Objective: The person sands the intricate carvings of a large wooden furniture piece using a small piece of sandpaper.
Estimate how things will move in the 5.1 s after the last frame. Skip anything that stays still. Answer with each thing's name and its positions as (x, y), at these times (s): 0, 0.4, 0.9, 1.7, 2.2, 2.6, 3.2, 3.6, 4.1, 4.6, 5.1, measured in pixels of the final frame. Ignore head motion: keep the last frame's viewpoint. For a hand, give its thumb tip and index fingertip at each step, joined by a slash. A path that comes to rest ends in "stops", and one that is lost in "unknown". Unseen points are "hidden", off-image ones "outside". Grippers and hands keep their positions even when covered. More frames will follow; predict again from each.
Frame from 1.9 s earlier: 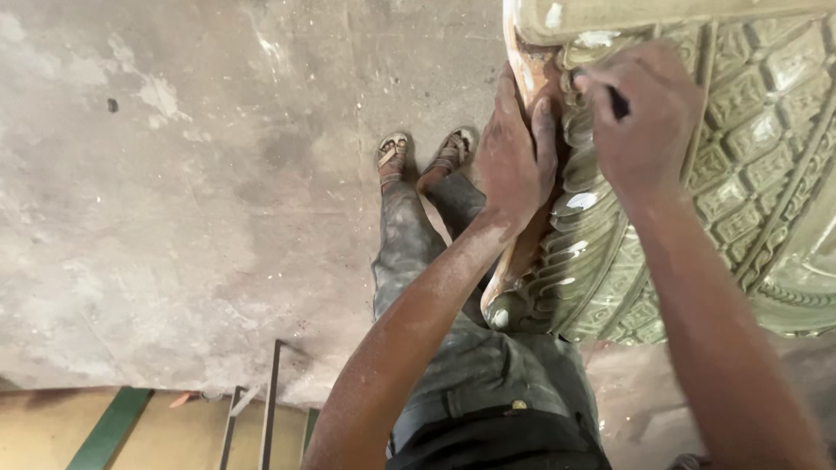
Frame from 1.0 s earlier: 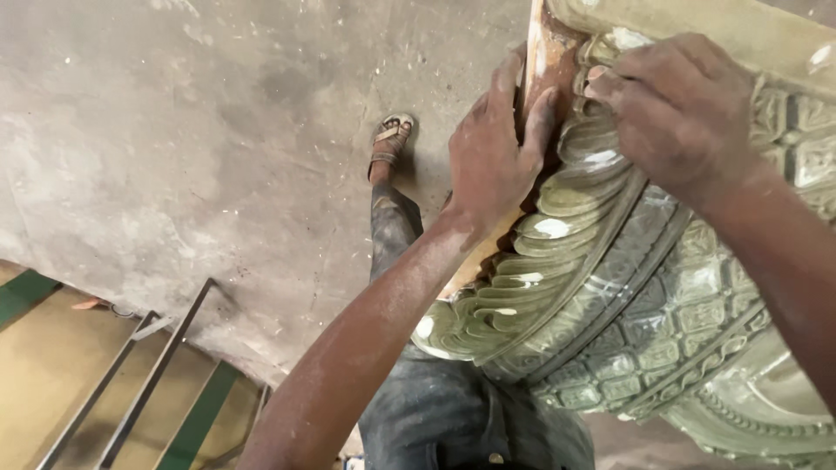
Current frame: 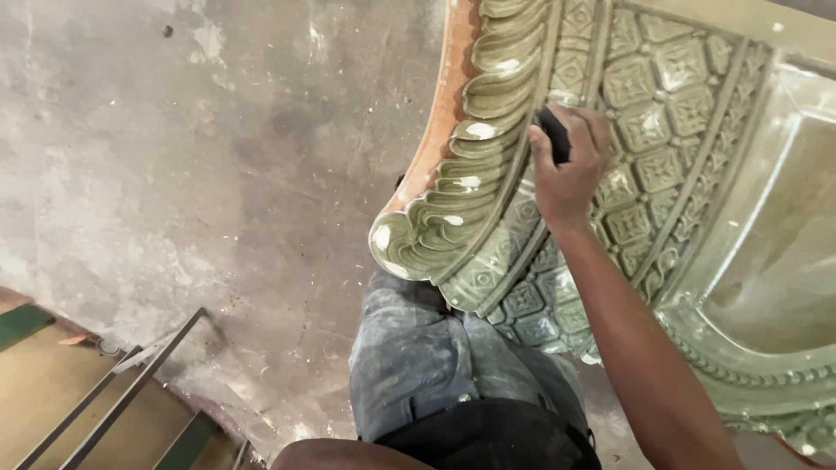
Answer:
small folded black sandpaper: (553, 133) (562, 123) (542, 88) (531, 86) (548, 86) (505, 47) (503, 43) (489, 27) (475, 31) (518, 17) (469, 28)
left hand: (621, 190)/(612, 151) (613, 206)/(608, 164) (590, 225)/(590, 180) (547, 244)/(563, 187) (445, 78)/(422, 1) outside outside outside outside outside outside
right hand: (531, 129)/(552, 109) (544, 114)/(565, 98) (528, 79)/(548, 61) (516, 77)/(535, 59) (535, 80)/(552, 51) (481, 58)/(478, 32) (480, 42)/(480, 32) (468, 26)/(479, 28) (446, 28)/(458, 33) (488, 42)/(494, 36) (445, 39)/(452, 31)

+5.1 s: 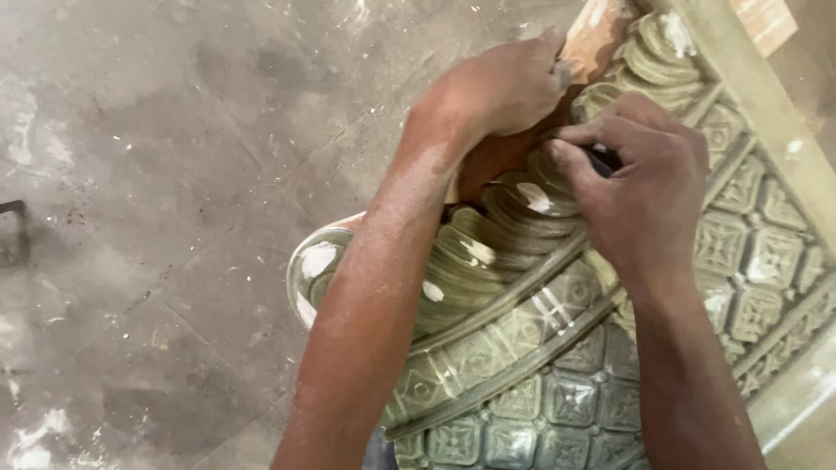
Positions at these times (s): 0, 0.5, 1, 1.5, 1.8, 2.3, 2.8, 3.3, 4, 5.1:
small folded black sandpaper: (590, 155) (618, 180) (662, 167) (578, 212) (556, 225) (528, 175) (593, 204) (573, 212) (580, 212) (616, 229)
left hand: (549, 78)/(539, 55) (553, 71)/(549, 50) (547, 56)/(539, 35) (537, 72)/(537, 41) (538, 66)/(535, 41) (537, 69)/(541, 40) (534, 63)/(534, 32) (532, 74)/(529, 38) (547, 80)/(530, 54) (549, 74)/(536, 38)
right hand: (559, 147)/(570, 146) (583, 165)/(595, 168) (631, 170)/(654, 165) (545, 186)/(551, 185) (535, 186)/(545, 202) (541, 174)/(532, 175) (568, 185)/(576, 181) (538, 201)/(543, 200) (535, 202)/(539, 208) (584, 223)/(591, 220)

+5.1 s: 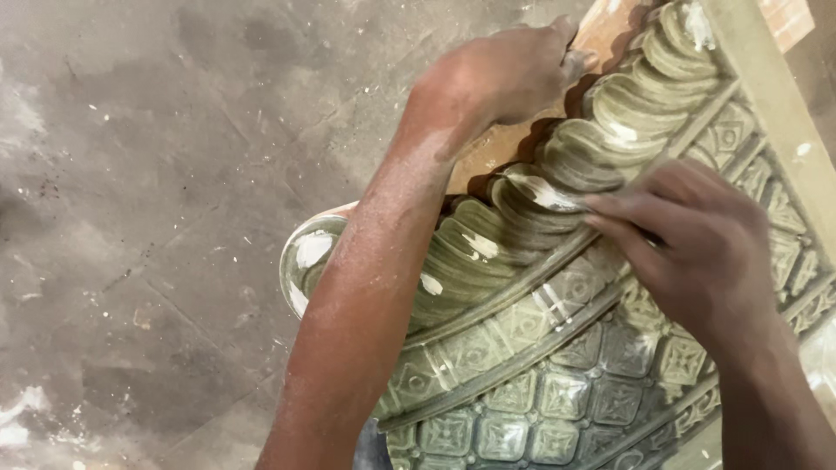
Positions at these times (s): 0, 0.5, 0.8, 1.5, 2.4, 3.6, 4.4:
small folded black sandpaper: (634, 228) (586, 216) (611, 216) (542, 223) (634, 188) (590, 225) (543, 178)
left hand: (576, 58)/(563, 15) (580, 56)/(568, 1) (576, 58)/(567, 10) (563, 57)/(560, 15) (556, 45)/(557, 16) (548, 61)/(554, 35) (544, 69)/(552, 43)
right hand: (601, 220)/(607, 217) (575, 222)/(580, 217) (609, 224)/(611, 210) (528, 199)/(535, 226) (623, 180)/(628, 176) (566, 216)/(574, 201) (513, 172)/(516, 183)

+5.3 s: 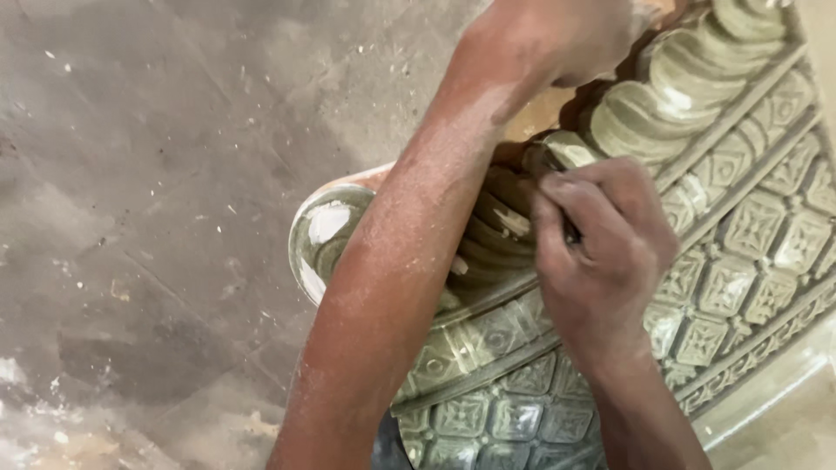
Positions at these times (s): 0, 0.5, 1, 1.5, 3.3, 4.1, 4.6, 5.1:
small folded black sandpaper: (562, 209) (620, 216) (598, 245) (537, 237) (561, 260) (558, 257) (515, 237) (566, 256)
left hand: (596, 56)/(607, 26) (593, 58)/(605, 28) (588, 62)/(602, 31) (585, 71)/(599, 43) (576, 70)/(592, 31) (411, 206)/(401, 196) (413, 198)/(404, 191) (414, 199)/(403, 194)
right hand: (547, 187)/(553, 198) (618, 221)/(611, 217) (579, 250)/(590, 241) (527, 236)/(537, 244) (538, 237)/(548, 241) (518, 240)/(519, 237) (506, 218)/(513, 223) (540, 241)/(546, 238)

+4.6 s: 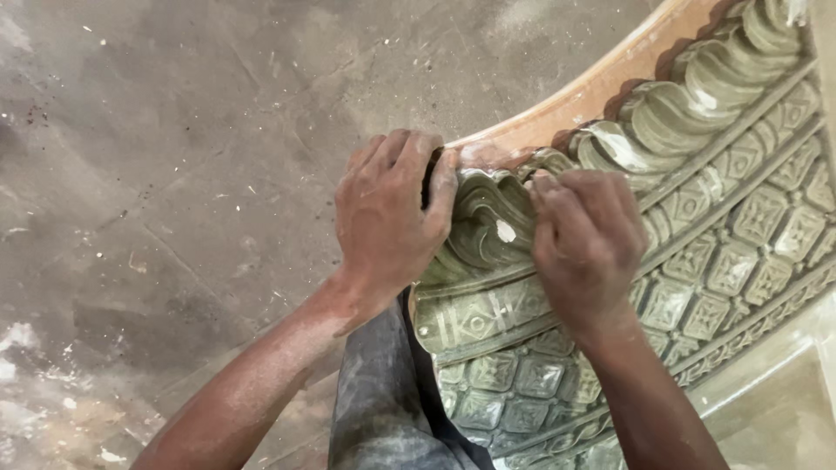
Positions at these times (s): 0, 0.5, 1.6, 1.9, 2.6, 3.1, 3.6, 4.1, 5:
small folded black sandpaper: (545, 206) (593, 229) (560, 232) (542, 222) (599, 234) (575, 236) (555, 299) (525, 234) (503, 215)
left hand: (449, 159)/(438, 152) (449, 161)/(438, 155) (438, 161)/(432, 163) (441, 160)/(434, 162) (437, 161)/(431, 156) (433, 155)/(427, 156) (519, 310)/(533, 247) (518, 257)/(538, 224) (522, 233)/(528, 221)
right hand: (537, 187)/(544, 192) (569, 212)/(575, 209) (525, 220)/(529, 215) (531, 204)/(536, 210) (609, 226)/(602, 226) (561, 225)/(565, 227) (553, 301)/(578, 275) (600, 267)/(624, 268) (559, 248)/(590, 242)

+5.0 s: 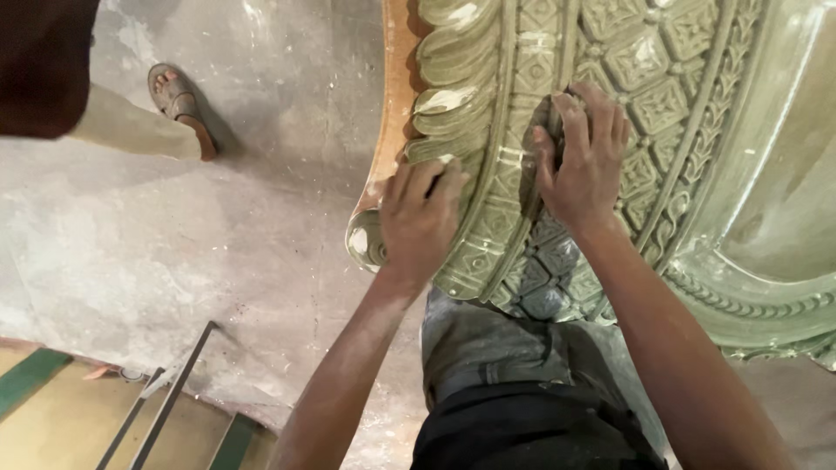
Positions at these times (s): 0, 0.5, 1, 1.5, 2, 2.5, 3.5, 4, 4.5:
small folded black sandpaper: (435, 180) (437, 173) (456, 140) (469, 129) (476, 113) (470, 96) (442, 174) (421, 182) (388, 181)
left hand: (467, 174)/(460, 162) (450, 189)/(460, 158) (482, 146)/(476, 138) (488, 132)/(482, 124) (500, 107)/(488, 99) (494, 100)/(484, 97) (459, 188)/(457, 181) (439, 186)/(445, 178) (404, 196)/(405, 186)
right hand: (540, 126)/(559, 94) (539, 120)/(557, 90) (543, 120)/(555, 88) (553, 120)/(564, 91) (555, 119)/(566, 89) (550, 120)/(561, 90) (550, 126)/(557, 100) (551, 125)/(557, 101) (556, 128)/(560, 102)

